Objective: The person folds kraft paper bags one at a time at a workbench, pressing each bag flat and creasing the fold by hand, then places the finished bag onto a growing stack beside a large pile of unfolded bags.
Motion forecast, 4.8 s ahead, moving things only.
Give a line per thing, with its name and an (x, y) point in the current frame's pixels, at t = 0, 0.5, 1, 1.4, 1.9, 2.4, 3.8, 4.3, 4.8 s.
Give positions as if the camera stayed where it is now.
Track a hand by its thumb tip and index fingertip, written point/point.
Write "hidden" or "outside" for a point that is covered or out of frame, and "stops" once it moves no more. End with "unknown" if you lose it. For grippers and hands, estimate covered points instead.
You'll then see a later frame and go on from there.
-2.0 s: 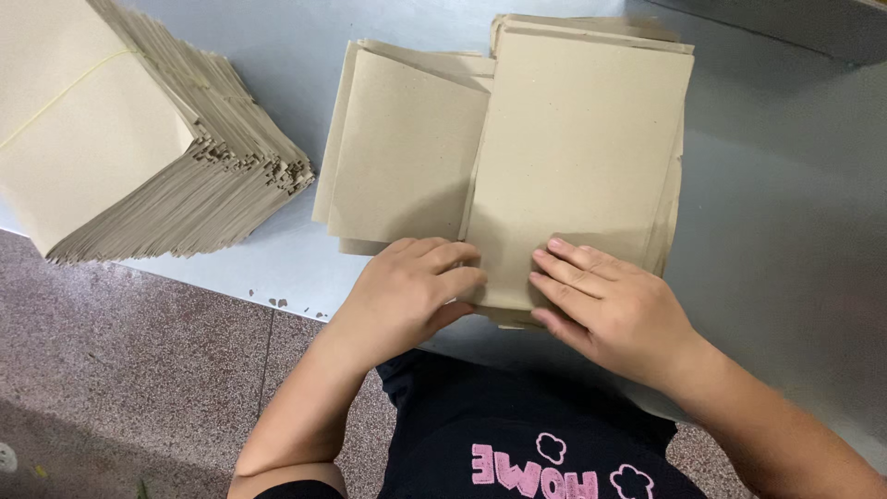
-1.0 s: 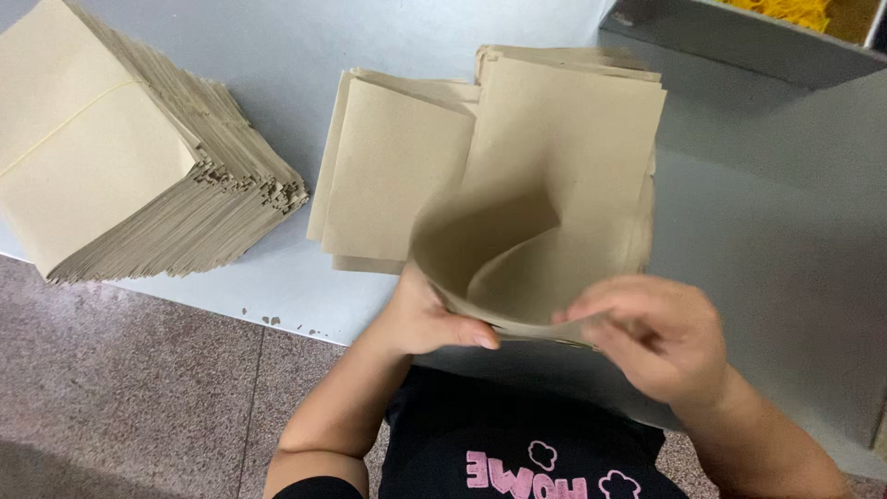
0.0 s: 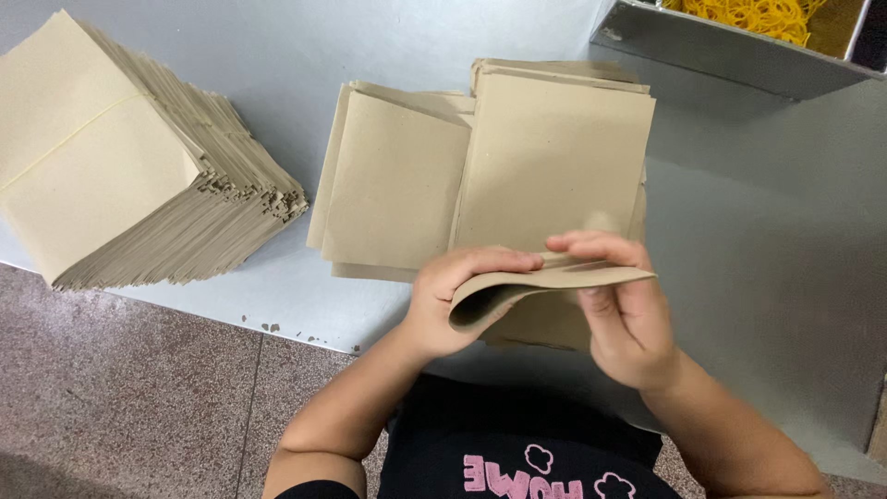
kraft paper sheet: (547, 288) (529, 271) (525, 272) (568, 330) (562, 248) (572, 220) (556, 257) (529, 245) (464, 209)
kraft paper sheet: hidden hidden hidden hidden hidden hidden (567, 258) (549, 245) (619, 224)
left hand: (519, 298)/(522, 266) (465, 247)/(474, 224) (468, 240)/(486, 237) (554, 338)/(519, 350) (458, 279)/(456, 316) (530, 288)/(515, 227) (515, 323)/(529, 303) (518, 319)/(522, 304) (415, 236)/(417, 228)
right hand: (588, 283)/(577, 250) (598, 275)/(592, 268) (588, 264)/(591, 232) (574, 274)/(585, 273) (739, 199)/(661, 184) (606, 272)/(605, 252) (556, 352)/(560, 288) (534, 345)/(555, 277) (738, 278)/(738, 239)

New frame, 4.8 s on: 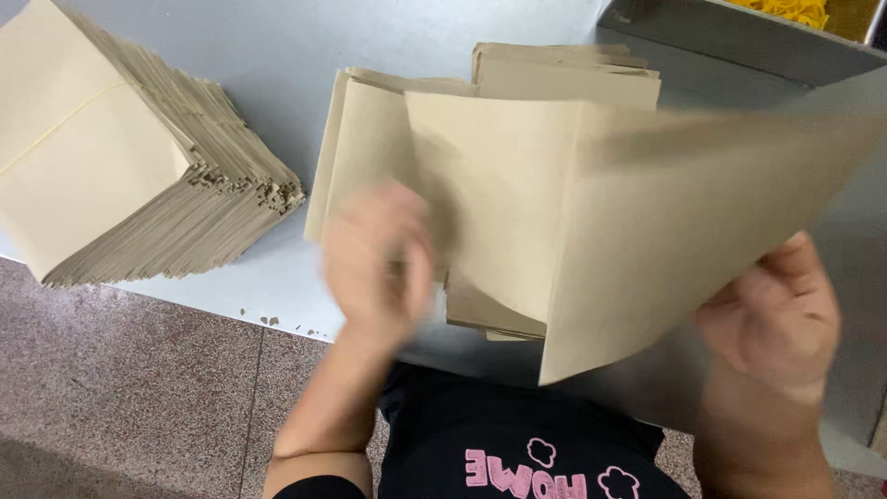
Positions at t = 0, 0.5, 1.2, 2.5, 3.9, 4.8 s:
kraft paper sheet: (464, 201) (372, 149) (384, 177) (387, 188) stops
kraft paper sheet: (624, 215) (556, 192) (516, 210) (562, 187) (552, 186) (552, 283)
left hand: (415, 228)/(417, 221) (330, 201)/(324, 192) (332, 173)/(313, 137) (479, 322)/(500, 289) (504, 296)/(457, 224) (532, 297)/(540, 260)
right hand: (745, 271)/(746, 231) (655, 222)/(649, 205) (576, 253)/(562, 220) (518, 328)/(512, 287) (544, 298)/(540, 281) (561, 285)/(567, 250)

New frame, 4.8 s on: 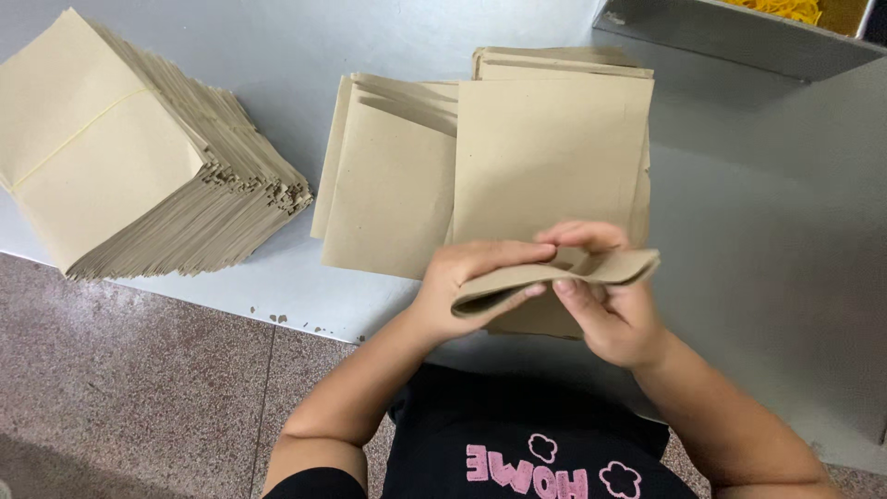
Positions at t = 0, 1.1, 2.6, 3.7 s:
kraft paper sheet: (554, 280) (379, 184) (402, 183) (402, 183)
left hand: (535, 294)/(542, 257) (327, 219)/(309, 179) (489, 327)/(507, 296) (491, 302)/(511, 265)
right hand: (563, 283)/(568, 247) (562, 280)/(573, 224) (541, 318)/(535, 271) (547, 325)/(537, 279)

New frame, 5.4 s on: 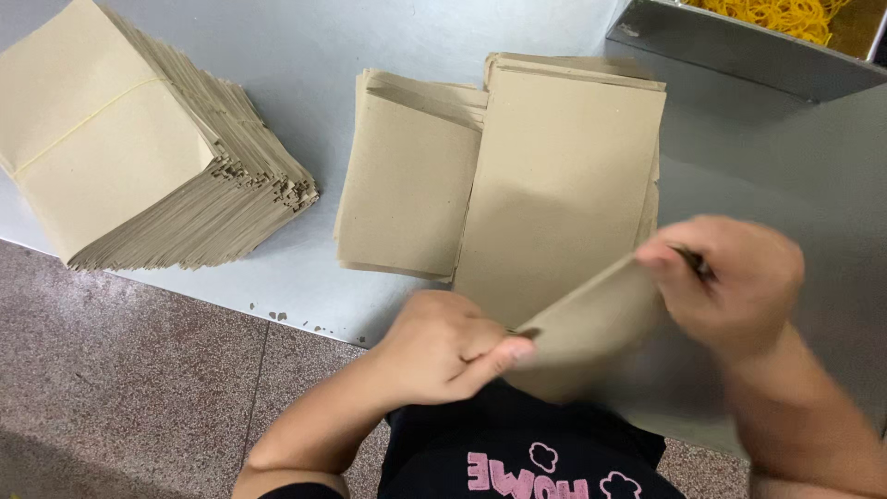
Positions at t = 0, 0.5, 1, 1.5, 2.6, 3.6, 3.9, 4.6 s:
kraft paper sheet: (589, 330) (405, 188) (407, 183) (407, 183) (407, 183) (407, 183) hidden hidden
kraft paper sheet: (561, 201) (561, 201) (561, 201) (564, 198) (565, 194) (551, 191) (448, 187) (417, 185)
left hand: (524, 349)/(487, 359) (361, 225)/(332, 230) (496, 319)/(505, 290) (499, 317)/(506, 294) (500, 203)/(496, 185) (514, 240)/(511, 195) (405, 203)/(345, 138) (434, 236)/(423, 181)

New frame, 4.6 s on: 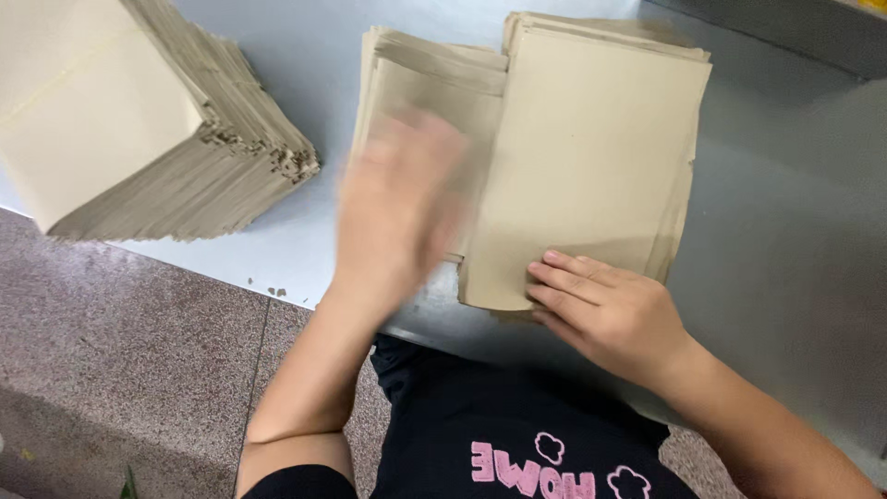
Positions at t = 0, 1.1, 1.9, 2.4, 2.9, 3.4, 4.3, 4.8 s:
kraft paper sheet: (585, 180) (585, 183) (570, 269) (593, 333) (429, 177) (429, 174) (434, 180) (429, 191)
left hand: (441, 214)/(431, 155) (512, 279)/(519, 243) (525, 268)/(531, 246) (512, 347)/(480, 346) (391, 203)/(328, 189) (398, 133)/(381, 110) (395, 162)/(385, 119) (380, 192)/(376, 109)
right hand: (537, 310)/(536, 288) (563, 306)/(549, 264) (631, 268)/(630, 240) (640, 264)/(662, 268) (547, 279)/(550, 245) (531, 291)/(528, 243) (538, 289)/(536, 243) (537, 287)/(536, 242)

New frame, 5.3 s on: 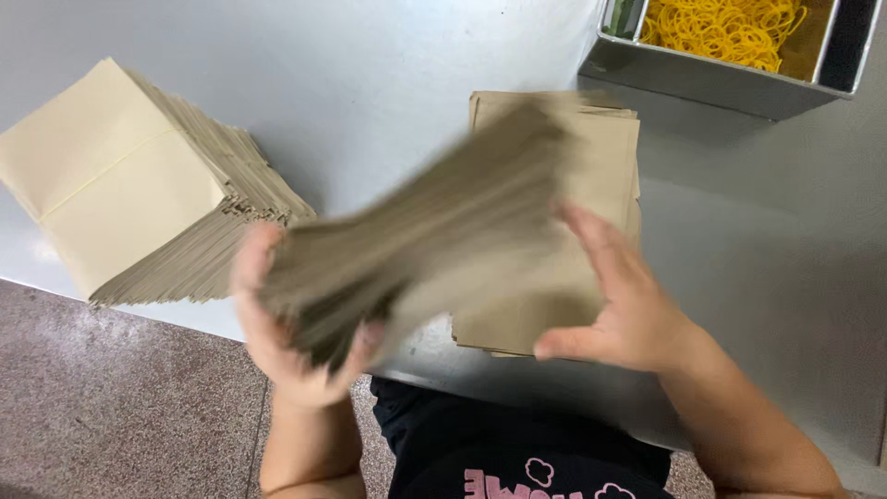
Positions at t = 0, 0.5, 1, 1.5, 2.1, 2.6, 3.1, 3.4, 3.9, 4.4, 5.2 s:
stack of folded kraft paper bags: (416, 236) (563, 252) (527, 294) (565, 284) (583, 280) (654, 296) (662, 290) (574, 166) (524, 23) (535, 52) (535, 52)
kraft paper sheet: (554, 233) (554, 233) (554, 233) (554, 233) (554, 233) (554, 233) (554, 233) (554, 233) (554, 233) (554, 233) (532, 250)
left hand: (389, 307)/(288, 235) (532, 328)/(416, 192) (539, 348)/(461, 219) (543, 335)/(485, 239) (521, 310)/(515, 268) (550, 342)/(539, 283) (554, 341)/(540, 278) (486, 186)/(468, 153) outside (565, 150)/(557, 132) (506, 321)/(478, 220)
right hand: (537, 353)/(561, 219) (615, 306)/(633, 205) (514, 380)/(538, 229) (600, 357)/(609, 198) (584, 324)/(628, 281) (581, 323)/(631, 330) (584, 310)/(642, 313) (565, 318)/(613, 264) (543, 373)/(542, 303) (558, 369)/(546, 311) (600, 326)/(595, 302)

